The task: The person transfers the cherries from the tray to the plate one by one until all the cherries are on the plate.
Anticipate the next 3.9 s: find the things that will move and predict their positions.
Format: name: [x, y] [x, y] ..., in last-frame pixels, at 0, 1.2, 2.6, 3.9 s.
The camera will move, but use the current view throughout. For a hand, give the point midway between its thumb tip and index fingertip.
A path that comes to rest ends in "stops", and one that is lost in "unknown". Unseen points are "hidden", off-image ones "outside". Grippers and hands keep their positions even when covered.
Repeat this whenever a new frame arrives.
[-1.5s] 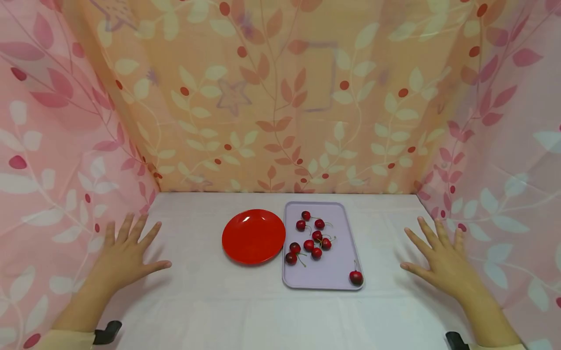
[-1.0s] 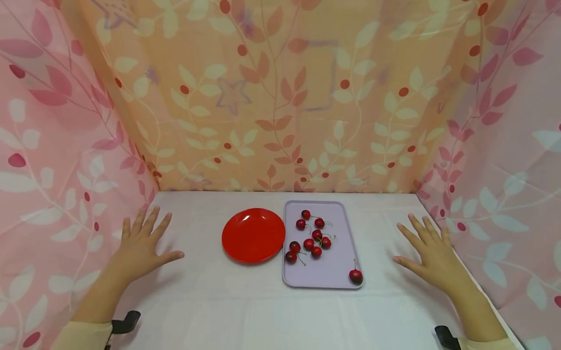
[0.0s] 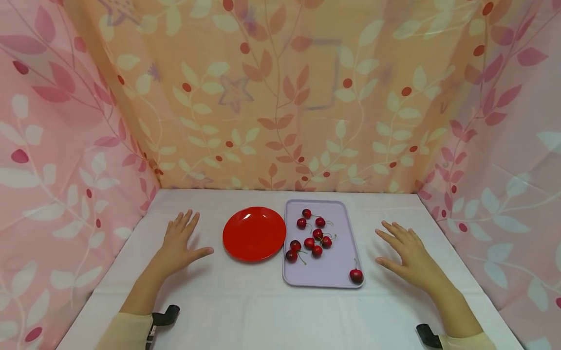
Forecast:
red cherry with stem: [357, 276] [357, 276] [357, 276] [342, 269]
left hand: [202, 233] [223, 241] [231, 247] [230, 245]
right hand: [377, 247] [360, 252] [354, 262] [350, 264]

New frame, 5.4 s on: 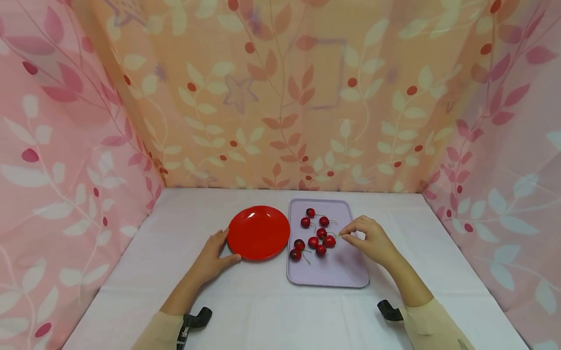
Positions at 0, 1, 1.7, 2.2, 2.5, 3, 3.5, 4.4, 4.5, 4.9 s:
red cherry with stem: [330, 241] [296, 229] [273, 223] [260, 223] [252, 225] [246, 230] [241, 234] [237, 239] [238, 239] [246, 234]
right hand: [342, 238] [308, 222] [283, 214] [268, 214] [261, 216] [253, 222] [250, 227] [247, 231] stops

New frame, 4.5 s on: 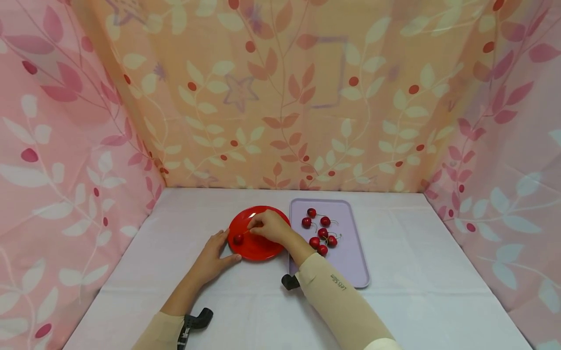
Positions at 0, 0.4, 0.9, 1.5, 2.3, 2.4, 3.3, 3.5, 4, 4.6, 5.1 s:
red cherry with stem: [238, 239] [246, 234] stops
right hand: [247, 231] [247, 232] [249, 234] [266, 237] [297, 242] [300, 242] [325, 233] [328, 234] [328, 236] stops

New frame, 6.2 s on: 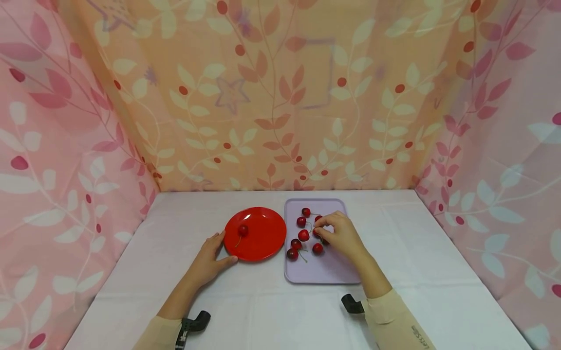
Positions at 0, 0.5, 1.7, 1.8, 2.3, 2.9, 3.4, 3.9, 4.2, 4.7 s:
red cherry with stem: [303, 235] [293, 234] [256, 235] [253, 236] [244, 239] [245, 244] stops
right hand: [314, 230] [303, 229] [264, 225] [261, 225] [252, 228] [250, 231] [249, 232] [252, 227] [259, 225] [277, 227]

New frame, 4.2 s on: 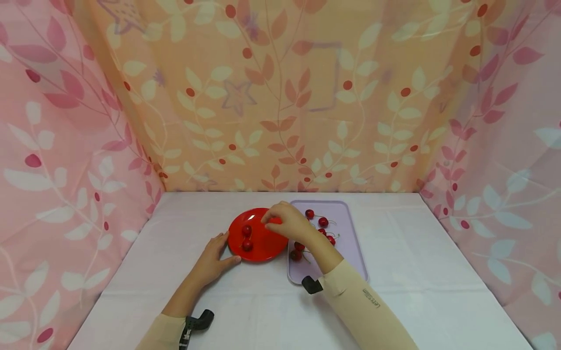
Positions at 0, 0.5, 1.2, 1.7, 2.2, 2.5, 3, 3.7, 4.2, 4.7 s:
right hand: [263, 225] [281, 227] [306, 233] [309, 242] [310, 253] [309, 257] [307, 261] [308, 262] [308, 261] [309, 255]

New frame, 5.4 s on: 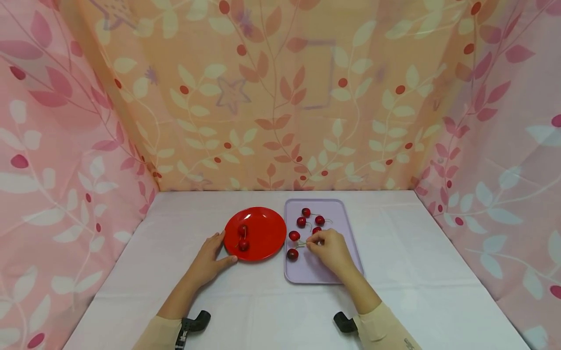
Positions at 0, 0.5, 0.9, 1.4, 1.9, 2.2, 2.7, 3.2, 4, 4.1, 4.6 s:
dark red cherry with stem: [294, 235] [293, 227] [291, 221] [284, 212] [276, 208] [267, 209] [257, 216] [254, 225] [250, 237] [249, 235] [255, 232]
right hand: [306, 245] [306, 236] [304, 229] [299, 219] [291, 210] [283, 208] [271, 212] [266, 221] [261, 227] [261, 226] [264, 218]

